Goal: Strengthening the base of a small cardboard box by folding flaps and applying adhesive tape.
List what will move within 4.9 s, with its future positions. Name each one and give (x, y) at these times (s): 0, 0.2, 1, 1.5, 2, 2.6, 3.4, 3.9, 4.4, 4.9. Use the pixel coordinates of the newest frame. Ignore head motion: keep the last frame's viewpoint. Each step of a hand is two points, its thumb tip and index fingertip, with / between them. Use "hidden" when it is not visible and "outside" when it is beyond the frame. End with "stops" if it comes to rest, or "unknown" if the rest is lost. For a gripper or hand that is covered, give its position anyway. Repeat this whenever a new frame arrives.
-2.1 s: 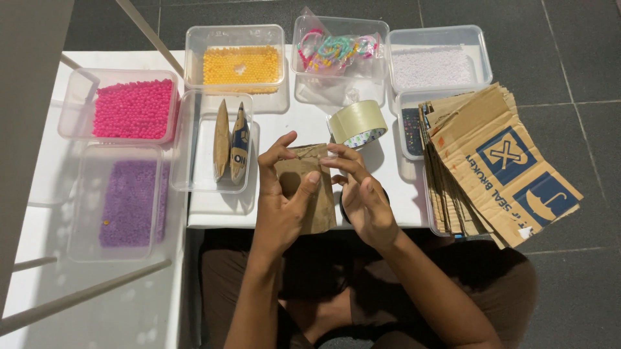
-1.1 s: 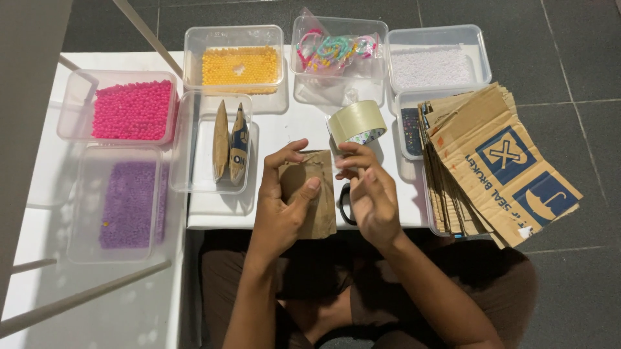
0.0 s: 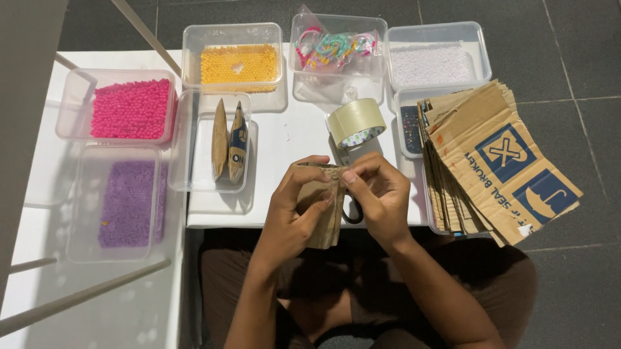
small folded brown cardboard box: (317, 204) (317, 204) (320, 196) (319, 198) (316, 201) (321, 208) (332, 218) (337, 216) (335, 205) (328, 199)
left hand: (332, 194)/(327, 180) (333, 195)/(316, 177) (339, 199)/(307, 166) (336, 195)/(297, 161) (333, 197)/(292, 158) (337, 201)/(328, 177) (336, 217)/(309, 158) (340, 216)/(315, 166) (350, 202)/(319, 155) (351, 198)/(332, 168)
right hand: (346, 173)/(349, 178) (347, 173)/(349, 179) (336, 178)/(359, 173) (351, 171)/(359, 169) (350, 172)/(349, 182) (351, 176)/(349, 189) (356, 177)/(338, 176) (359, 182)/(341, 188) (364, 177)/(360, 193) (353, 183)/(348, 197)

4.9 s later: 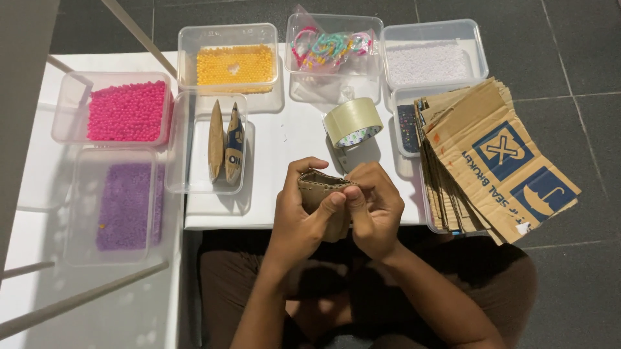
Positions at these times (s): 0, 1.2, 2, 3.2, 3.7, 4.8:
small folded brown cardboard box: (324, 201) (318, 203) (307, 204) (309, 198) stops
left hand: (347, 199)/(327, 169) (325, 182)/(320, 181) (308, 176)/(307, 178) (305, 171)/(306, 172) (310, 175)/(304, 175) (320, 170)/(303, 159)
right hand: (348, 184)/(344, 198) (371, 175)/(353, 180) (331, 198)/(329, 178) (344, 178)/(348, 160) (327, 189)/(324, 180) (331, 188)/(325, 155)

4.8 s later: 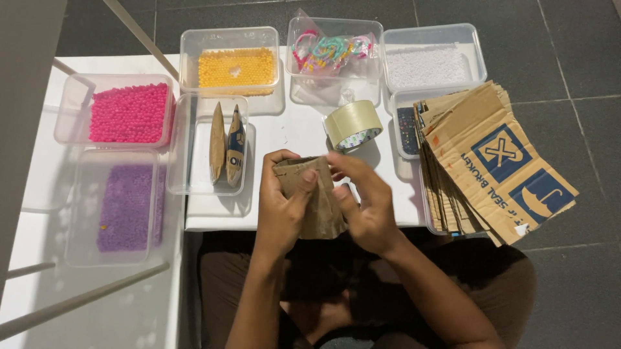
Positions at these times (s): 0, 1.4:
small folded brown cardboard box: (310, 197) (322, 206)
left hand: (323, 169)/(306, 158) (329, 185)/(324, 176)
right hand: (334, 188)/(328, 154) (342, 185)/(342, 194)

